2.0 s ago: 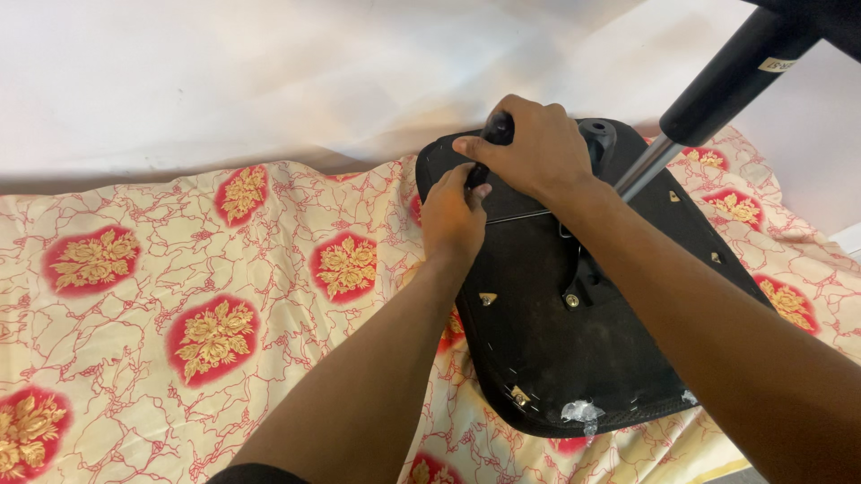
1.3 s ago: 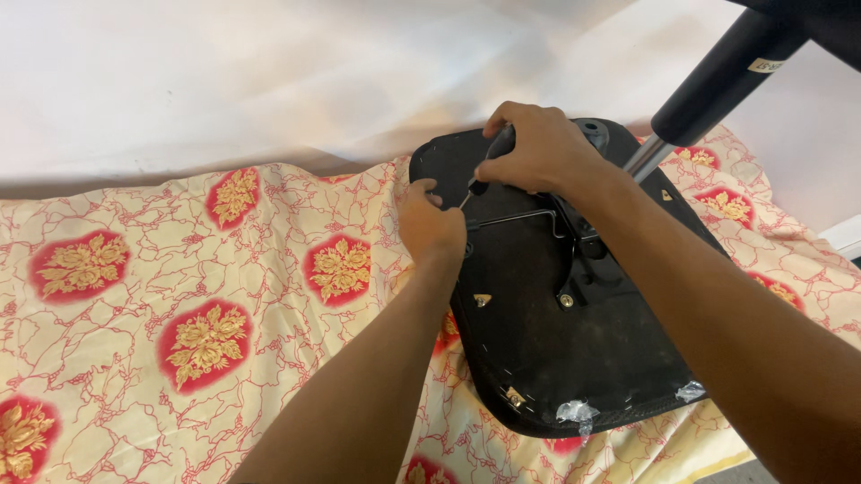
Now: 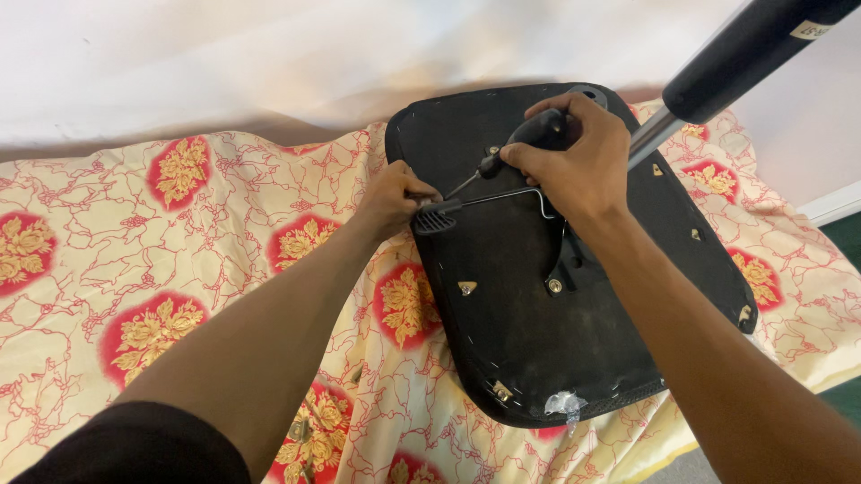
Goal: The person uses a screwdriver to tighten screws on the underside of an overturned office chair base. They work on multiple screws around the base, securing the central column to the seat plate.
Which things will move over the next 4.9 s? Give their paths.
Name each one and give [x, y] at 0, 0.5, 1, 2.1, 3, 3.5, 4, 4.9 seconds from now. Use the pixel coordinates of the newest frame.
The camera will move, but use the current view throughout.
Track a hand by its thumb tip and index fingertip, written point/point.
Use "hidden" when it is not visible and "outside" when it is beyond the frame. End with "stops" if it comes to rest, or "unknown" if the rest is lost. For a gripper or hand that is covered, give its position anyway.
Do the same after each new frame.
black-handled screwdriver: [495, 161] [480, 152] [473, 141] [466, 114] [465, 139] [463, 139] [458, 131] [462, 130]
left hand: [428, 201]/[440, 194] [422, 199]/[434, 188] [460, 179]/[463, 173] [467, 144]/[453, 130] [431, 185]/[433, 141] [444, 179]/[440, 168] [458, 166]/[441, 158] [453, 148]/[466, 115]
right hand: [510, 149]/[531, 122] [487, 142]/[510, 108] [457, 113]/[501, 106] [445, 116]/[479, 88] [465, 133]/[485, 97] [460, 112]/[491, 93] [465, 124]/[456, 92] [456, 106]/[493, 84]

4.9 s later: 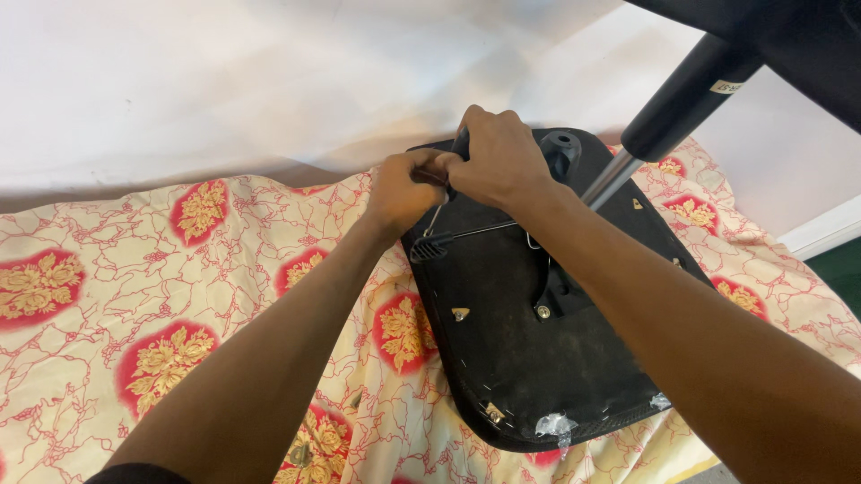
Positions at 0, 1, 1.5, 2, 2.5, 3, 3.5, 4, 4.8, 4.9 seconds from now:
black-handled screwdriver: [451, 177] [450, 175] [443, 181] [450, 177] [454, 187] [452, 199] [472, 197] [459, 189] [448, 203] [454, 204]
left hand: [443, 193]/[455, 165] [426, 198]/[441, 165] [460, 204]/[449, 190] [459, 203]/[460, 195] [417, 215]/[435, 183] [401, 209]/[416, 192] [400, 213]/[415, 199] [400, 214]/[413, 201] [398, 240]/[408, 222] [396, 236]/[405, 221]
right hand: [445, 157]/[476, 139] [446, 160]/[469, 135] [439, 144]/[474, 151] [460, 175]/[454, 143] [454, 177]/[462, 148] [452, 176]/[475, 162] [470, 175]/[498, 156] [462, 179]/[460, 152] [446, 161]/[478, 165] [454, 169]/[485, 169]

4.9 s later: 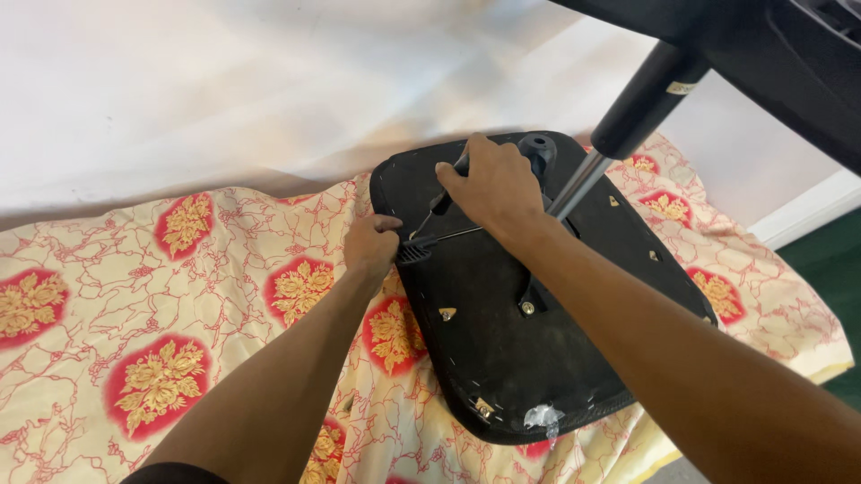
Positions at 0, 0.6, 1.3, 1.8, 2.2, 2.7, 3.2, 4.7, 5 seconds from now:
black-handled screwdriver: [441, 203] [509, 244] [534, 290] [524, 276] [517, 275] [510, 280] [504, 277] [503, 280] [545, 284]
left hand: [387, 236]/[396, 221] [437, 314]/[431, 294] [460, 315]/[459, 303] [465, 310]/[462, 300] [469, 305]/[462, 296] [471, 307]/[464, 296] [465, 303]/[466, 302] [468, 309]/[464, 303] [471, 340]/[466, 313]
right hand: [440, 168]/[471, 168] [539, 241]/[555, 208] [556, 287]/[567, 258] [537, 271]/[552, 230] [529, 270]/[537, 233] [507, 266]/[523, 236] [484, 251]/[507, 220] [490, 257]/[533, 255] [553, 274]/[577, 237]

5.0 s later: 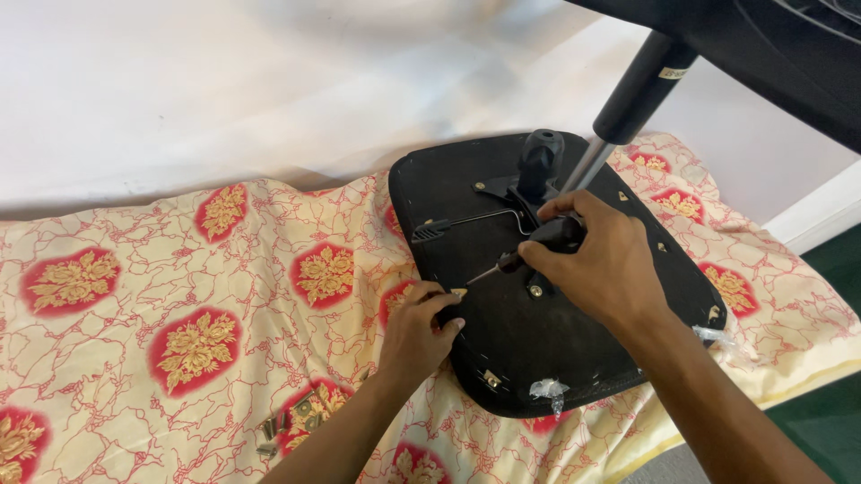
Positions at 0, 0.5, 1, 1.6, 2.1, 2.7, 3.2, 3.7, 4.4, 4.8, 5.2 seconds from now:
black-handled screwdriver: [521, 257] [558, 305] [560, 344] [544, 344] [544, 347] [529, 346] [526, 353] [535, 356] [512, 281] [450, 339] [457, 337]
left hand: [464, 322]/[459, 298] [489, 375]/[484, 345] [491, 380]/[490, 366] [493, 382]/[495, 366] [504, 386]/[492, 374] [506, 385]/[496, 388] [502, 392]/[495, 391] [499, 393]/[494, 391] [340, 356]/[351, 337] [298, 398]/[307, 378] [362, 340]/[366, 329]
right hand: [526, 247]/[549, 215] [577, 308]/[586, 267] [578, 350]/[581, 304] [558, 348]/[562, 304] [527, 342]/[556, 315] [533, 361]/[515, 325] [530, 368]/[522, 336] [533, 348]/[547, 324] [536, 285]/[552, 281] [494, 323]/[501, 309] [513, 310]/[503, 310]

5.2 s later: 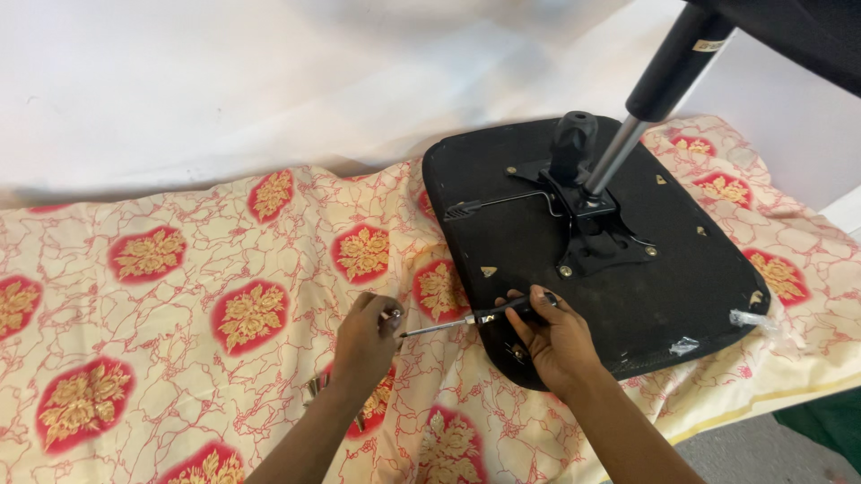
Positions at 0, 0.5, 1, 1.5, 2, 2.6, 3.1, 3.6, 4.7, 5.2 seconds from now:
black-handled screwdriver: [484, 316] [543, 311] [641, 299] [688, 290] [727, 281] [813, 240] [812, 246] [816, 241] [810, 229] [810, 241]
small metal screw: [387, 315] [494, 314] [602, 300] [656, 290] [691, 295] [718, 289] [709, 294] [697, 298] hidden hidden
left hand: [395, 316]/[398, 306] [504, 317]/[498, 309] [611, 304]/[606, 296] [664, 291]/[654, 284] [689, 294]/[685, 289] [718, 296]/[720, 283] [707, 298]/[711, 292] [697, 303]/[696, 300] [720, 296]/[718, 292] [729, 302]/[717, 289]
right hand: [539, 290]/[530, 291] [590, 279]/[572, 279] [677, 277]/[672, 269] [718, 279]/[712, 262] [750, 264]/[758, 239] [817, 241]/[846, 199] [813, 249]/[839, 204] [816, 240]/[840, 196] [801, 226]/[791, 199] [793, 244]/[815, 206]

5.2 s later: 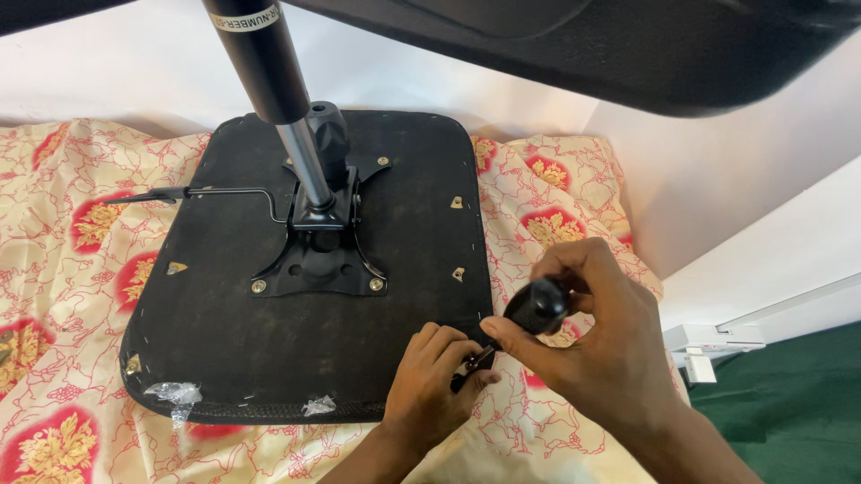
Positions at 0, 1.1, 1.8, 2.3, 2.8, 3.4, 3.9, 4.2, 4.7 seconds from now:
black-handled screwdriver: [514, 327] [501, 317] [517, 319] [517, 331] [509, 324] [493, 315] [507, 314] [500, 321] [483, 317]
left hand: [494, 377]/[478, 356] [489, 363]/[481, 358] [487, 364]/[477, 357] [491, 369]/[479, 358] [483, 363]/[479, 359] [482, 366]/[477, 364] [490, 367]/[478, 362] [484, 369]/[480, 359] [480, 363]/[477, 359]
right hand: [492, 325]/[541, 276] [486, 333]/[486, 269] [488, 321]/[516, 274] [497, 326]/[542, 279] [500, 339]/[492, 274] [483, 336]/[480, 272] [471, 328]/[499, 270] [473, 338]/[497, 278] [471, 340]/[470, 273]

